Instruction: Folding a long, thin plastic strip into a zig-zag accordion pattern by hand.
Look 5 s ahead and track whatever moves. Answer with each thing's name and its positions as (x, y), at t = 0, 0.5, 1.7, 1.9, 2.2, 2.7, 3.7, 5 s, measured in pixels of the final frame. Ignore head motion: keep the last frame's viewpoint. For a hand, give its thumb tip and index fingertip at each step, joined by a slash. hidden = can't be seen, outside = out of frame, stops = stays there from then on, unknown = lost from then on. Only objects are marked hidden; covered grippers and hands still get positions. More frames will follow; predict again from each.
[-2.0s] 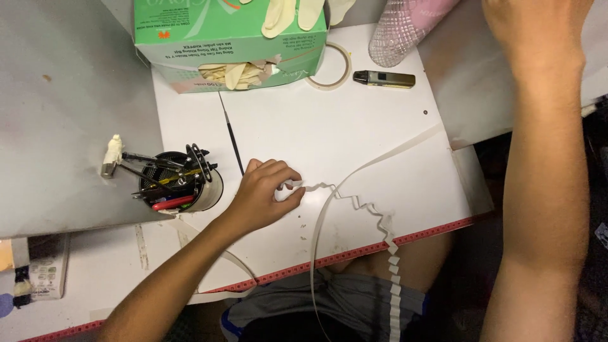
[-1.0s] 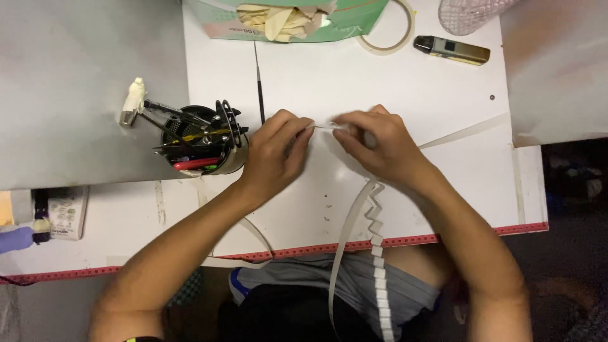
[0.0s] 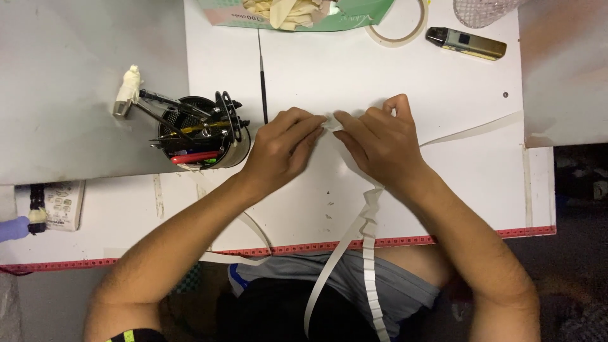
white zig-zag folded plastic strip: (371, 209) (368, 211) (382, 207) (385, 205) (383, 208) (380, 209) (374, 211) (371, 213)
left hand: (318, 125)/(325, 121) (318, 129)/(329, 117) (318, 124)/(329, 107) (319, 130)/(327, 117) (323, 135)/(324, 116) (321, 128)/(324, 97) (330, 149)/(337, 127) (330, 151)/(337, 140)
right hand: (339, 127)/(342, 124) (339, 127)/(345, 130) (347, 119)/(344, 112) (349, 119)/(341, 108) (337, 136)/(335, 136) (337, 125)/(337, 137) (341, 126)/(340, 139) (342, 132)/(340, 141)

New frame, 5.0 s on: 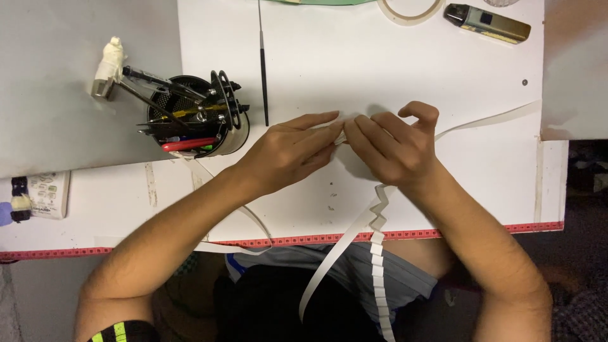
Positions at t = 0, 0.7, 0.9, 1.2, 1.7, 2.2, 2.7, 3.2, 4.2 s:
left hand: (337, 140)/(346, 128) (339, 151)/(348, 144) (342, 147)/(353, 140) (333, 151)/(344, 145) (334, 151)/(343, 144) (331, 135)/(341, 124) (336, 140)/(347, 130) stops
right hand: (352, 120)/(349, 129) (354, 132)/(335, 131) (356, 132)/(338, 134) (339, 156)/(330, 129) (340, 148)/(330, 129) (349, 138)/(354, 148) (344, 135)/(354, 148) (342, 131)/(354, 141) (341, 138)/(354, 145)

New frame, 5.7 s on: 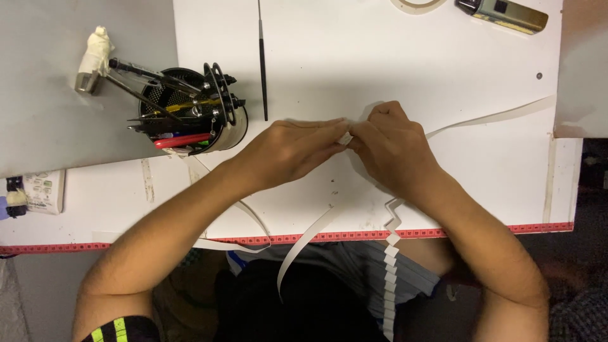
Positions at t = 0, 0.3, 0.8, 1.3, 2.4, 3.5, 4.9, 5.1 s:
white zig-zag folded plastic strip: (392, 213) (392, 214) (391, 213) (391, 210) (396, 207) (375, 205) (370, 208) (370, 207)
left hand: (341, 144)/(352, 127) (335, 137)/(343, 119) (339, 137)/(347, 122) (335, 138)/(344, 131) (339, 122)/(345, 117) (342, 134)/(346, 120) (336, 145)/(349, 126) (338, 147)/(351, 124)
right hand: (350, 132)/(353, 133) (347, 135)/(352, 141) (347, 130)/(353, 141) (336, 147)/(356, 143) (349, 134)/(355, 137) (353, 127)/(357, 141) (345, 138)/(350, 139) (347, 135)/(350, 131)

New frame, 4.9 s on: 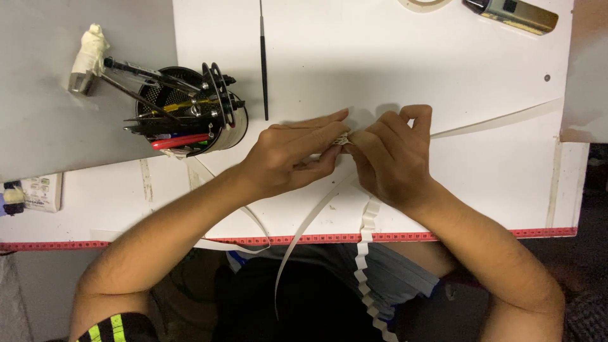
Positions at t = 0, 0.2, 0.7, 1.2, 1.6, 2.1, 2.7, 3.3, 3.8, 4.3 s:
white zig-zag folded plastic strip: (371, 211) (371, 211) (354, 213) (350, 213) (369, 211) (368, 214) (372, 214) (370, 212) stops
left hand: (337, 147)/(350, 128) (338, 148)/(353, 126) (339, 153)/(356, 130) (335, 140)/(347, 117) (330, 127)/(344, 108) (333, 133)/(345, 110) (332, 127)/(341, 104) (334, 137)/(347, 115) (333, 136)/(349, 116) (331, 139)/(353, 120)
right hand: (346, 140)/(352, 141) (348, 137)/(351, 132) (359, 137)/(340, 125) (348, 132)/(346, 122) (350, 135)/(345, 139) (339, 142)/(344, 141) (349, 136)/(349, 136) (350, 134)/(344, 142) (341, 138)/(348, 128) (353, 125)/(353, 140)

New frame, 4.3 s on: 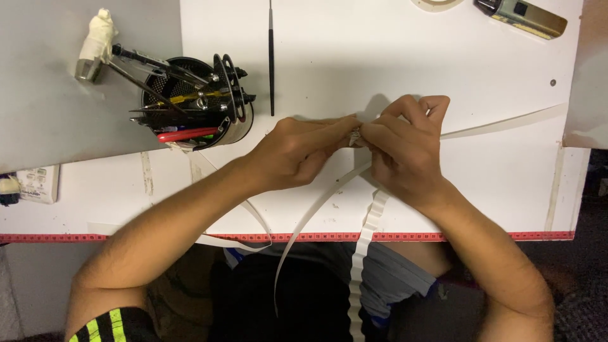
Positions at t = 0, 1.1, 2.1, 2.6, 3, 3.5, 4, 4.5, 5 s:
white zig-zag folded plastic strip: (376, 209) (370, 214) (388, 204) (390, 203) (389, 202) (389, 201) (387, 202) (402, 204) (392, 204)
left hand: (339, 137)/(362, 119) (341, 131)/(362, 115) (345, 128)/(352, 82) (345, 126)/(350, 86) (349, 142)/(352, 101) (355, 124)/(351, 99) (325, 112)/(346, 129) (321, 102)/(337, 115) (319, 106)/(338, 112)
right hand: (361, 123)/(360, 138) (354, 149)/(355, 156) (361, 146)/(362, 136) (368, 138)/(363, 103) (368, 132)/(362, 112) (367, 129)/(368, 122) (390, 134)/(371, 152) (374, 117)/(375, 125) (370, 124)/(363, 129)

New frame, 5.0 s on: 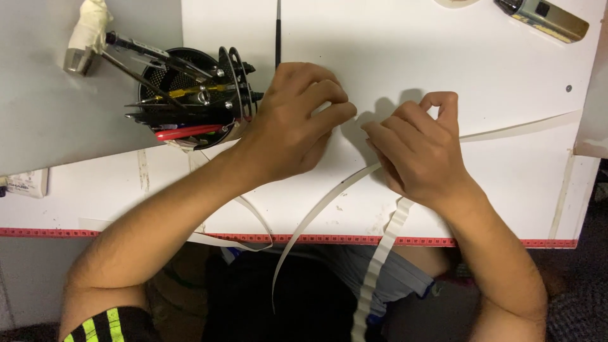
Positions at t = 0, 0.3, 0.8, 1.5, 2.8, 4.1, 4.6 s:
white zig-zag folded plastic strip: (401, 211) (406, 204) (406, 210) (394, 212) (402, 214) (418, 214) (420, 219)
left hand: (328, 105)/(349, 112) (349, 117)/(366, 103) (358, 135)/(354, 123) (363, 139)/(355, 125) (371, 135)/(342, 132) (354, 121)/(356, 77) (363, 148)/(367, 91)
right hand: (380, 126)/(373, 131) (404, 106)/(400, 116) (403, 118)/(376, 110) (377, 129)/(372, 138) (375, 135)/(361, 127) (381, 122)/(385, 129) (373, 132)/(380, 140)

